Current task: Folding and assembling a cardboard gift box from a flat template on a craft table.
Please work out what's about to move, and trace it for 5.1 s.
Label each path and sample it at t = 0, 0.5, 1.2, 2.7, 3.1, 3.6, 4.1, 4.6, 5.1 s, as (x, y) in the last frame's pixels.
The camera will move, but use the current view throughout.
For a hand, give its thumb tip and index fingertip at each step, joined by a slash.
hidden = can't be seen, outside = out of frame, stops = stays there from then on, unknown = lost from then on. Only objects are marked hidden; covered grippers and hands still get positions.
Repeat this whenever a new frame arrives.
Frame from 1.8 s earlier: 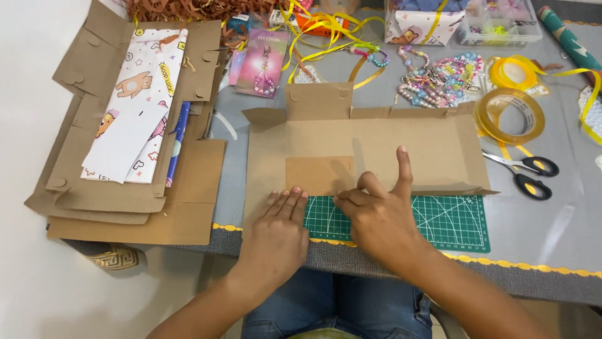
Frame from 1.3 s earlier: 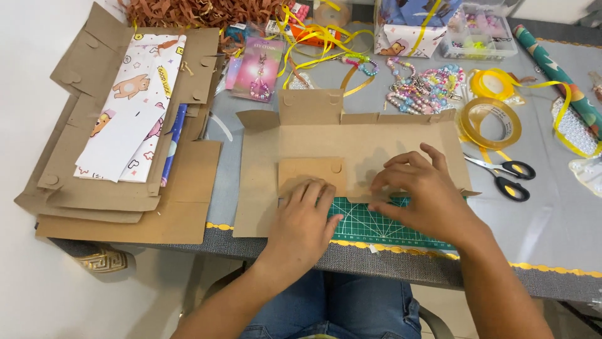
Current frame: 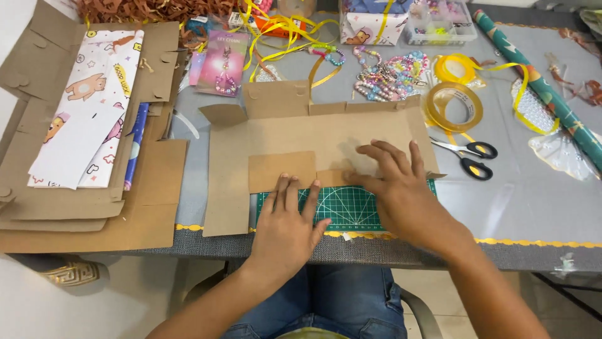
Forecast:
brown cardboard gift box template: (318, 149) (302, 145) (297, 144) (295, 148) (295, 148) (293, 147) (300, 152) (307, 145) (284, 182)
left hand: (329, 221)/(316, 182) (293, 196)/(268, 174) (367, 228)/(358, 182) (359, 210)/(361, 192) (409, 239)/(402, 189) (406, 227)/(393, 194) (280, 232)/(282, 192) (187, 220)/(197, 208) (292, 295)/(299, 291)
right hand: (380, 193)/(351, 177) (388, 179)/(384, 181) (382, 189)/(368, 185) (414, 188)/(419, 181) (412, 187)/(428, 173) (411, 187)/(432, 176) (407, 188)/(424, 172) (287, 173)/(261, 156) (338, 185)/(336, 199)

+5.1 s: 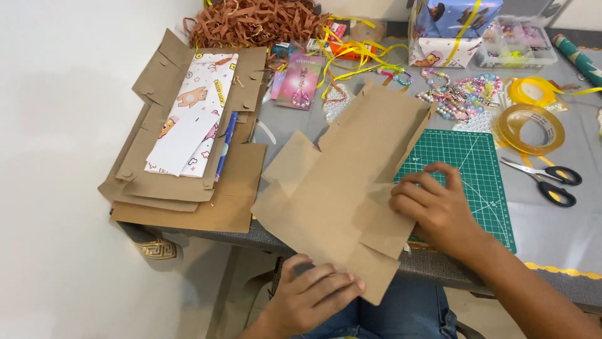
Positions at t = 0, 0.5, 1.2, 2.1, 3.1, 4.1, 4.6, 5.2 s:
brown cardboard gift box template: (348, 184) (377, 169) (376, 169) (378, 150) (378, 164) (364, 149) (353, 142) (357, 140)
left hand: (352, 286)/(358, 283) (250, 212)/(272, 205) (325, 239)/(315, 202) (321, 170)/(325, 145) (325, 220)/(341, 206) (378, 210)/(370, 208) (384, 193)/(378, 196) (415, 165)/(421, 160)
right hand: (401, 191)/(398, 204) (468, 240)/(465, 237) (413, 276)/(423, 262) (359, 221)/(359, 203) (367, 235)/(379, 227) (395, 207)/(391, 205) (383, 210)/(398, 197) (443, 176)/(441, 178)

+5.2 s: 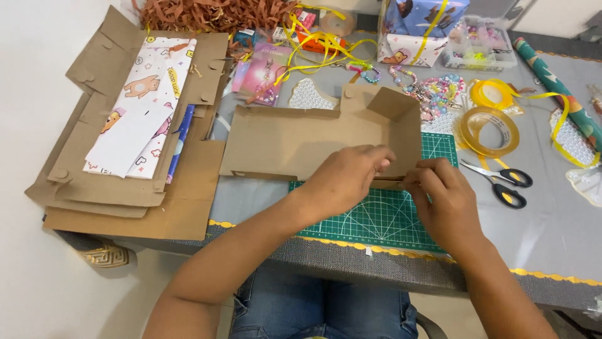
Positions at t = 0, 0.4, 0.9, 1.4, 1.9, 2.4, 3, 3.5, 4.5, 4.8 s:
brown cardboard gift box template: (327, 139) (326, 136) (326, 137) (324, 139) (323, 139) (320, 140) (318, 140) (320, 140) (327, 135) (342, 127)
left hand: (384, 169)/(390, 164) (400, 173)/(402, 179) (393, 179)/(394, 184) (394, 182)/(394, 184) (394, 179)/(395, 182) (398, 183)/(404, 184) (396, 185)/(397, 185) (356, 163)/(361, 162) (301, 155)/(302, 157) (293, 148)/(297, 144)
right hand: (411, 179)/(410, 182) (405, 186)/(404, 190) (399, 192)/(400, 201) (397, 194)/(401, 209) (399, 190)/(398, 201) (397, 183)/(401, 200) (404, 179)/(407, 192) (400, 179)/(395, 181) (352, 176)/(350, 180) (367, 168)/(365, 171)

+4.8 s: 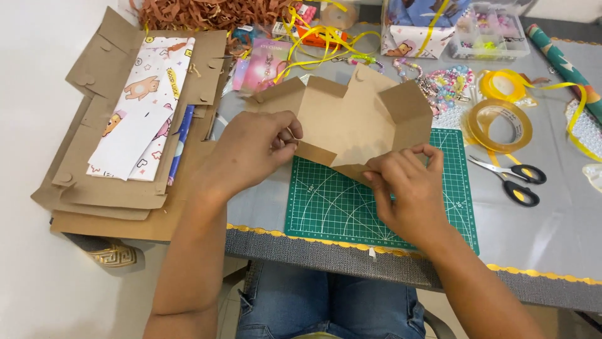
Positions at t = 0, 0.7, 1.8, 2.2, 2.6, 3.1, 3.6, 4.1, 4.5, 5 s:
brown cardboard gift box template: (343, 127) (340, 136) (344, 145) (345, 148) (346, 149) (345, 145) (346, 136) (347, 130) stops
left hand: (293, 150)/(297, 146) (348, 179)/(351, 181) (349, 178)/(349, 184) (351, 183)/(351, 189) (351, 184)/(352, 189) (349, 177)/(352, 180) (353, 170)/(357, 172) (356, 189)/(351, 168) (342, 175)/(349, 166) (354, 160)/(352, 160)
right hand: (370, 169)/(368, 173) (347, 192)/(346, 196) (349, 195)/(351, 204) (352, 196)/(353, 208) (345, 193)/(349, 207) (348, 185)/(349, 197) (351, 175)/(352, 179) (368, 166)/(374, 169) stops

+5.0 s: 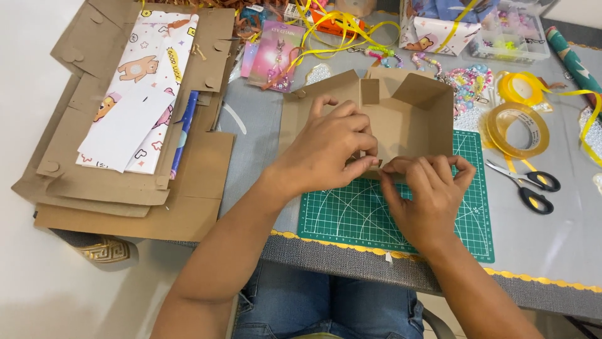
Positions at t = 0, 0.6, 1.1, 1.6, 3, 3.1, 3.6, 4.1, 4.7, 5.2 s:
brown cardboard gift box template: (369, 124) (370, 124) (371, 129) (339, 157) (372, 132) (368, 130) (366, 123) stops
left hand: (374, 160)/(371, 160) (378, 164)/(377, 168) (352, 170)/(350, 174) (283, 166)/(288, 161) (343, 203)/(345, 168) (328, 195)/(330, 174) (336, 189)/(341, 187) (333, 183)/(339, 182) (334, 183)/(338, 183) (332, 178)/(333, 183)
right hand: (384, 167)/(392, 172) (383, 164)/(392, 171) (438, 143)/(450, 139) (412, 117)/(403, 120) (372, 234)/(382, 193) (353, 224)/(363, 197) (347, 189)/(349, 187) (340, 194)/(345, 199) (344, 187)/(345, 192) (344, 189)/(343, 197)

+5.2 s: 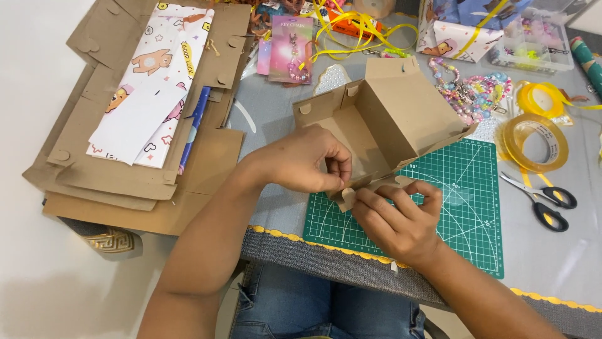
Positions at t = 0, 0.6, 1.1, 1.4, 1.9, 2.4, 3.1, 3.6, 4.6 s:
brown cardboard gift box template: (376, 130) (377, 131) (377, 131) (378, 132) (377, 130) (379, 130) (381, 126) (387, 123) (376, 127)
left hand: (341, 183)/(342, 188) (340, 183)/(351, 186) (338, 183)/(355, 183) (336, 184)/(354, 178) (342, 177)/(356, 174) (344, 183)/(354, 190) (347, 186)/(334, 189) (370, 185)/(366, 167) (381, 165)/(386, 165)
right hand: (353, 196)/(352, 203) (353, 196)/(357, 208) (352, 199)/(355, 206) (353, 197)/(355, 204) (352, 181)/(353, 191) (353, 194)/(350, 200) (372, 167)/(391, 157) (411, 162)/(421, 149) (395, 172)/(403, 184)

